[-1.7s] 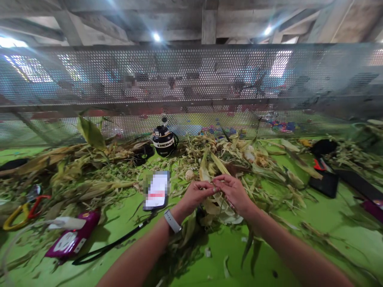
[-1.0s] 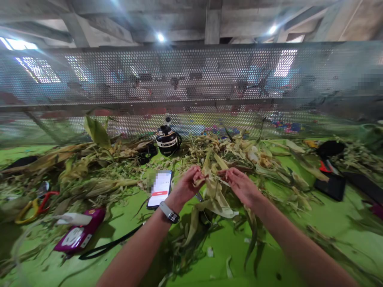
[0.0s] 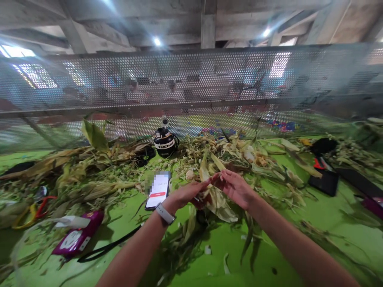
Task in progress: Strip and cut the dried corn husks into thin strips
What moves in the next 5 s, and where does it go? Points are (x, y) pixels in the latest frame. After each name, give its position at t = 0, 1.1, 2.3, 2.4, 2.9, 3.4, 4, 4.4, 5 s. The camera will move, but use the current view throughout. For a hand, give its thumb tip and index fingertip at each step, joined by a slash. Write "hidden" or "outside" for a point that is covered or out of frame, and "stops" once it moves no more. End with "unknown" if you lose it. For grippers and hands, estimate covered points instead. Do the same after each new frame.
pale corn husk bunch: (215, 195) (207, 179) (209, 192) (210, 190) (208, 183) (208, 183) (205, 182) (205, 178) (206, 181)
black-handled scissors: (202, 216) (202, 216) (202, 216) (202, 216) (202, 216) (202, 216) (203, 207) (202, 211) (203, 177)
left hand: (210, 179)/(209, 199) (189, 159)/(191, 161) (203, 177)/(201, 176) (203, 177)/(201, 176) (203, 177)/(200, 174) (200, 175)/(199, 173) stops
right hand: (221, 174)/(220, 177) (237, 186)/(241, 193) (232, 206)/(230, 210) (215, 219)/(214, 222) (212, 217)/(211, 204) (222, 205)/(219, 210) (213, 218)/(210, 216) (216, 216)/(211, 212) (216, 188)/(212, 183)

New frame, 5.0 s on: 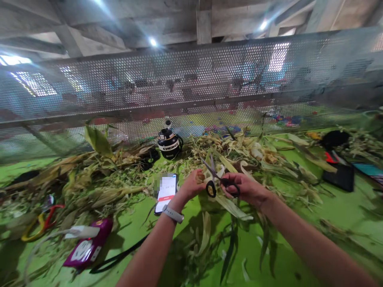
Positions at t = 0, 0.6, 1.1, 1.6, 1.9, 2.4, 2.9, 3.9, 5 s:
pale corn husk bunch: (216, 182) (218, 187) (214, 182) (210, 181) stops
black-handled scissors: (217, 180) (227, 183) (229, 186) (228, 186) (224, 187) (223, 192) (218, 195) (226, 201) (221, 207)
right hand: (230, 191)/(224, 185) (232, 186)/(228, 183) (231, 191)/(222, 189) (224, 188)/(219, 181) (221, 190)/(216, 182) (219, 193)/(213, 188) (220, 193)/(213, 194) (231, 199)/(223, 209) (221, 205)/(217, 213)

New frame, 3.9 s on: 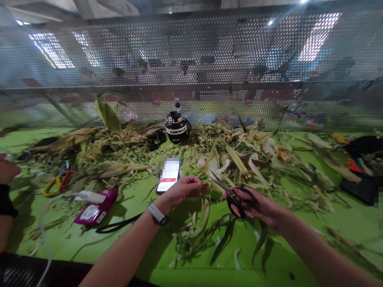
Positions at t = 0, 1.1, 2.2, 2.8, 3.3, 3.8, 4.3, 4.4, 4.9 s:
black-handled scissors: (230, 194) (223, 197) (225, 189) (226, 199) (223, 200) (222, 199) (221, 199) (221, 199) (258, 171)
left hand: (205, 185)/(199, 186) (207, 188)/(202, 190) (207, 191)/(203, 189) (207, 186)/(208, 191) (208, 183)/(209, 188) (211, 187)/(211, 193) (213, 190)/(214, 198) (212, 191)/(214, 198) (206, 198)/(214, 188)
right hand: (234, 192)/(224, 200) (222, 196)/(216, 203) (225, 193)/(218, 191) (222, 202)/(220, 203) (224, 200)/(220, 206) (221, 198)/(220, 206) (219, 197)/(218, 205) (218, 197)/(218, 205) (248, 172)/(250, 166)

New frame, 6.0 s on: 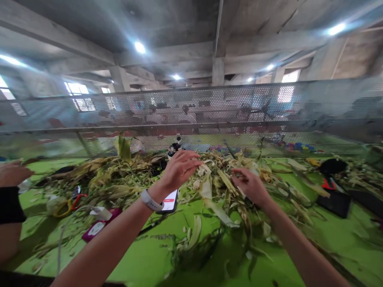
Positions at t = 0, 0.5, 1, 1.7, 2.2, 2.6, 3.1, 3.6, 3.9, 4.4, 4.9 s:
pale corn husk bunch: (206, 180) (205, 187) (205, 192) (206, 196) (206, 195) (205, 194) (205, 195) (205, 195) (205, 196) (209, 198) (205, 195)
left hand: (197, 166)/(203, 164) (194, 176)/(193, 163) (199, 183)/(198, 184) (198, 193)/(199, 188) (198, 195)/(200, 187) (196, 193)/(197, 189) (199, 194)/(200, 191) (194, 191)/(196, 188) (196, 190)/(199, 193) (202, 194)/(202, 194) (201, 193)/(201, 190)
right hand: (234, 177)/(231, 171) (207, 181)/(206, 183) (210, 185)/(206, 186) (207, 189)/(206, 191) (208, 190)/(206, 192) (210, 188)/(208, 191) (204, 195)/(203, 196) (210, 192)/(209, 192) (210, 192)/(208, 191) (214, 185)/(213, 190) (204, 199)/(197, 195)

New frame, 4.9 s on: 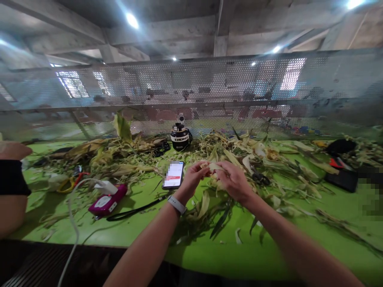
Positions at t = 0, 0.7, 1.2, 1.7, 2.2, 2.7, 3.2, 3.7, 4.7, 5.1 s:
left hand: (211, 168)/(210, 166) (212, 169)/(208, 161) (211, 172)/(210, 166) (212, 171)/(210, 163) (219, 177)/(216, 170) (213, 168)/(209, 169) (213, 170)/(211, 166) (210, 168)/(206, 167) (214, 168)/(212, 165) (217, 172)/(214, 168)
right hand: (215, 173)/(207, 170) (218, 163)/(216, 166) (222, 162)/(223, 162) (216, 166)/(222, 175) (227, 156)/(223, 155) (210, 175)/(216, 182) (212, 179)/(215, 184) (213, 179)/(205, 171) (220, 164)/(219, 167) (221, 163)/(221, 168)

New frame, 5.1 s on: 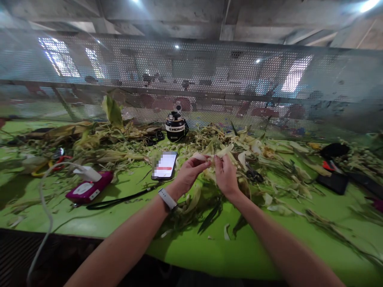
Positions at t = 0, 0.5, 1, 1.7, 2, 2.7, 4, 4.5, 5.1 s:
pale corn husk bunch: (212, 162) (213, 162) (211, 162) (209, 164) (209, 164) (208, 166) (209, 166) (205, 167) (206, 168)
left hand: (211, 165)/(208, 161) (211, 166)/(207, 163) (210, 164)/(205, 158) (209, 168)/(206, 155) (207, 167)/(208, 154) (210, 166)/(204, 157) (207, 166)/(205, 165) (202, 159)/(201, 158) (208, 162)/(205, 162)
right hand: (216, 157)/(215, 162) (216, 156)/(219, 165) (213, 157)/(214, 163) (208, 163)/(209, 165) (210, 160)/(212, 163) (209, 159)/(212, 158) (213, 157)/(216, 159) (207, 167)/(208, 169) (203, 172)/(202, 172)

